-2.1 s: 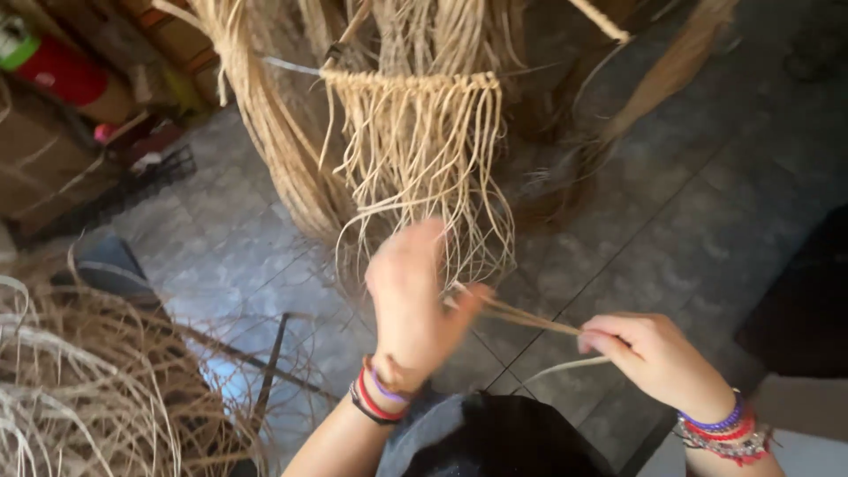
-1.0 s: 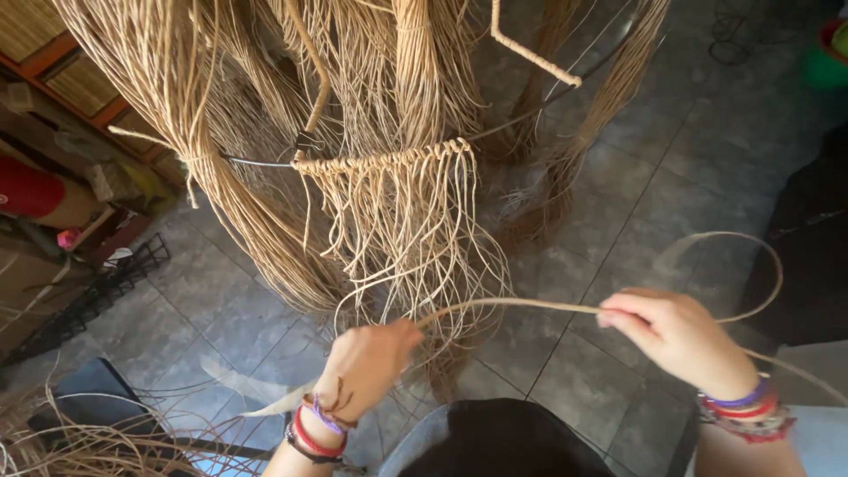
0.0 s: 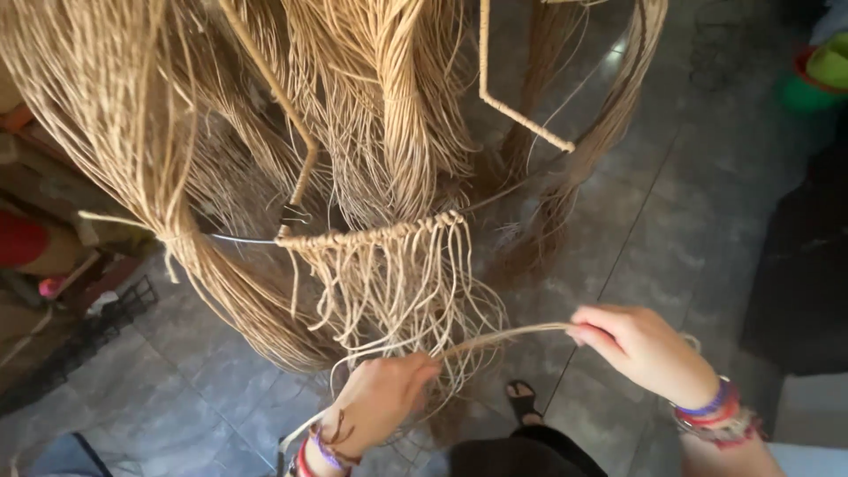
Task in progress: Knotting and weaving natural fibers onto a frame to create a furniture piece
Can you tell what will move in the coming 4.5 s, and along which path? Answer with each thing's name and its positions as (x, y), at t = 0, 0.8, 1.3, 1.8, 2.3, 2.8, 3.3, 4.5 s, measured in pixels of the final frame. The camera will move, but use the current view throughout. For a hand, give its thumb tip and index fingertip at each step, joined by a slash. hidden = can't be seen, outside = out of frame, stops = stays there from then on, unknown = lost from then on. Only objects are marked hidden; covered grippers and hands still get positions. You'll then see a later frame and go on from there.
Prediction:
tan fiber strands: (523, 330) (536, 288) (531, 280) (530, 272) (541, 240) (512, 201) (533, 200) (528, 230)
left hand: (439, 372)/(442, 361) (552, 297)/(534, 302) (520, 302)/(505, 313) (524, 288)/(514, 300) (532, 273)/(527, 262) (509, 227)/(493, 220) (566, 213)/(559, 221) (540, 239)/(542, 248)
right hand: (570, 337)/(571, 345) (548, 291)/(547, 292) (553, 257)/(519, 260) (555, 258)/(555, 260) (564, 205)/(546, 209) (525, 205)/(512, 180) (557, 241)/(555, 236) (550, 222)/(540, 222)

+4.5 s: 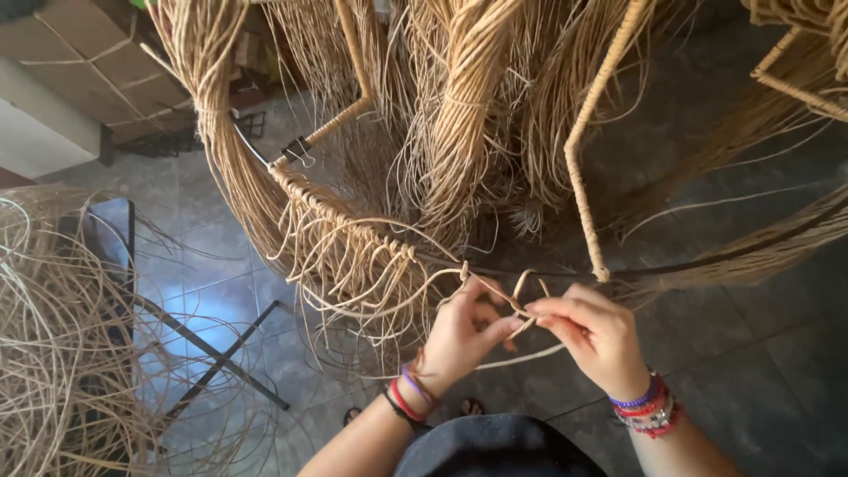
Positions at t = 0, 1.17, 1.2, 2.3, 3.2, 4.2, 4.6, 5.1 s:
tan fiber strands: (517, 303) (513, 297) (514, 301) (517, 293) (511, 295) (497, 305) (484, 289) (493, 285)
left hand: (523, 321)/(521, 330) (534, 360)/(531, 376) (529, 375)/(527, 385) (530, 335)/(525, 346) (516, 358)/(518, 363) (482, 311)/(490, 267) (447, 238)/(483, 267) (439, 186)/(446, 238)
right hand: (541, 314)/(532, 305) (533, 320)/(524, 299) (532, 319)/(524, 299) (539, 311)/(525, 295) (529, 310)/(518, 296) (506, 320)/(489, 322) (506, 316)/(504, 307) (511, 318)/(495, 302)

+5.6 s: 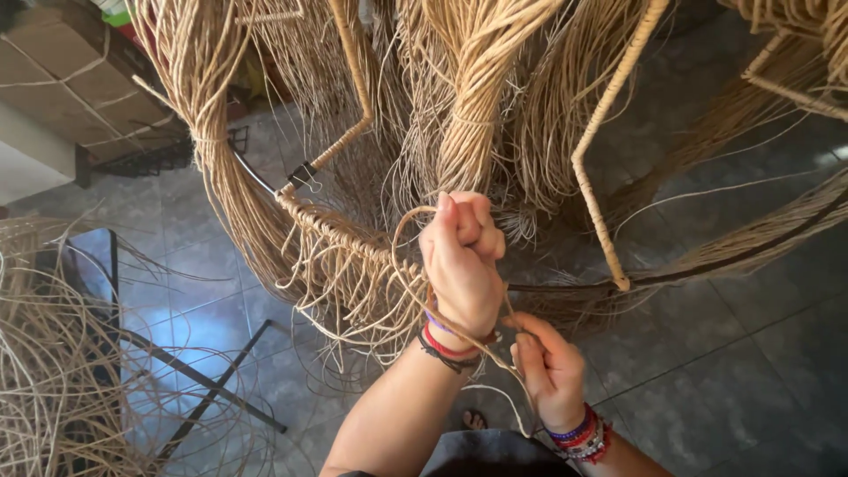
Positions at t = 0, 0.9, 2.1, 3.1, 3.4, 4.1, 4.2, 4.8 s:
tan fiber strands: (507, 305) (502, 306) (425, 284) hidden hidden hidden hidden hidden
left hand: (445, 198)/(462, 249) (466, 364)/(485, 377) (389, 300)/(406, 328) (19, 460)/(39, 442) outside outside outside (124, 415)/(153, 423)
right hand: (522, 338)/(509, 321) (526, 362)/(512, 350) (511, 284)/(523, 279) (139, 473)/(97, 464) outside outside outside (31, 436)/(36, 434)

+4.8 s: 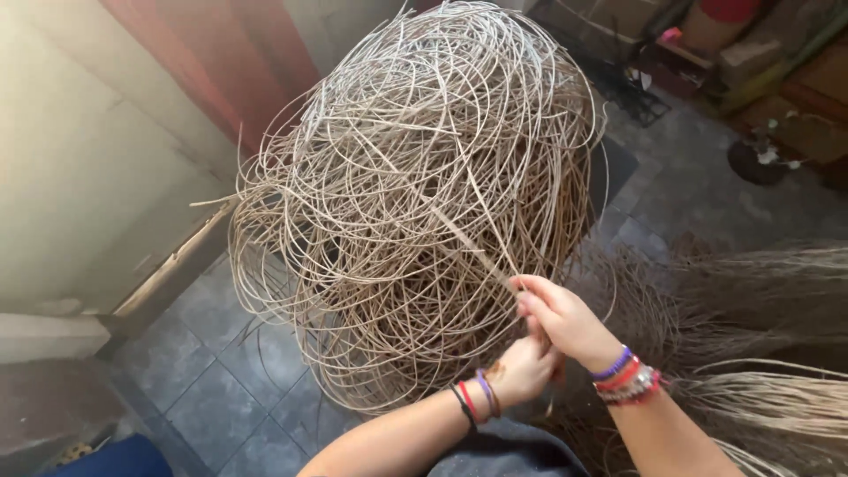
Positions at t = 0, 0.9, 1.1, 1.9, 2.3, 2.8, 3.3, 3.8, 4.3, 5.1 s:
tan fiber strands: (484, 245) (483, 269) (512, 297) (548, 290) (549, 307) (574, 326) (619, 372) outside outside outside
left hand: (568, 350)/(565, 371) (528, 335)/(532, 314) (484, 268)/(493, 275) (552, 353)/(564, 371) (521, 290)/(531, 287) (518, 286)/(529, 302) (621, 373)/(627, 396) outside outside outside
right hand: (525, 299)/(512, 287) (541, 325)/(542, 344) (586, 358)/(585, 379) (609, 334)/(590, 334) (599, 358)/(592, 372) (635, 386)/(620, 396) (662, 437)/(640, 439) outside outside outside

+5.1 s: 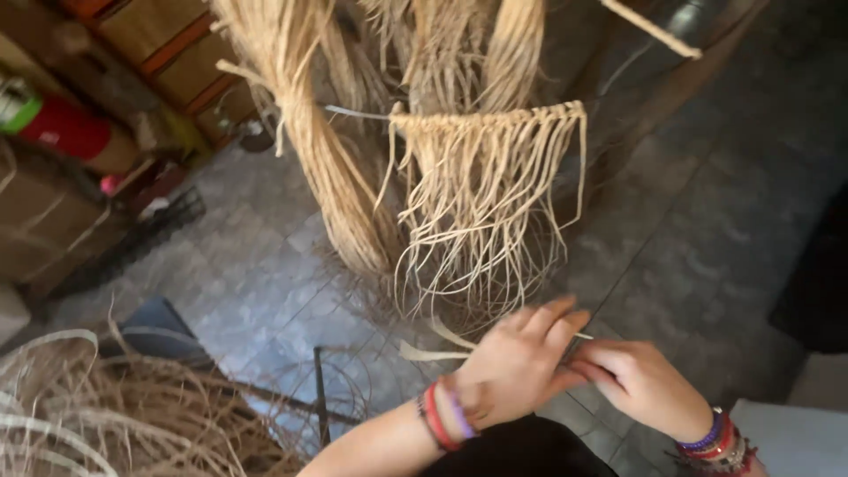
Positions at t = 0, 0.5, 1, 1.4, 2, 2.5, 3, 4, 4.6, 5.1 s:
tan fiber strands: (579, 337) (575, 302) (631, 228) (630, 210) (621, 182) (624, 171) (616, 159) (618, 125) (644, 110) (646, 131)
left hand: (590, 380)/(574, 330) (499, 306)/(509, 276) (531, 266)/(514, 255) (575, 250)/(580, 244) (588, 196)/(587, 199) (582, 182)/(576, 188) (589, 194)/(582, 197) (650, 158)/(649, 179) (629, 85)/(609, 82) (668, 164)/(646, 182)
right hand: (578, 360)/(578, 371) (671, 342)/(664, 344) (689, 243)/(685, 246) (679, 203)/(674, 201) (664, 177)/(652, 179) (672, 158)/(672, 162) (658, 133)/(659, 133) (651, 135)/(626, 137) (648, 121)/(640, 114) (642, 143)/(632, 165)

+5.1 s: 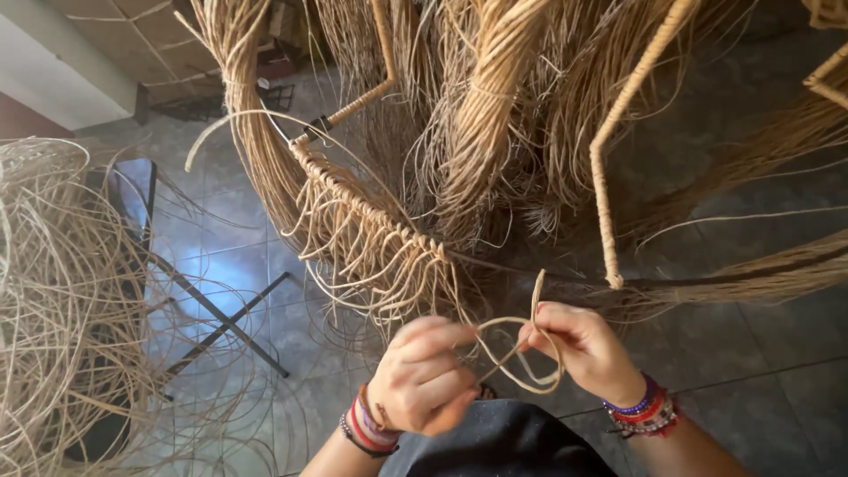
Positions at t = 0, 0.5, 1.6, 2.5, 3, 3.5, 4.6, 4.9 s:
tan fiber strands: (527, 331) (522, 314) (525, 303) (530, 310) (530, 306) (507, 321) (485, 279) (484, 276)
left hand: (471, 387)/(462, 384) (518, 320)/(497, 309) (505, 318)/(514, 279) (450, 312)/(443, 317) (418, 327)/(425, 309) (422, 336)/(408, 300) (409, 174)/(424, 223) (439, 292)/(464, 290)
right hand: (529, 337)/(519, 348) (540, 320)/(527, 310) (538, 319)/(523, 315) (539, 323)/(526, 322) (537, 328)/(523, 329) (522, 324)/(504, 330) (501, 319)/(489, 316) (497, 320)/(482, 319)

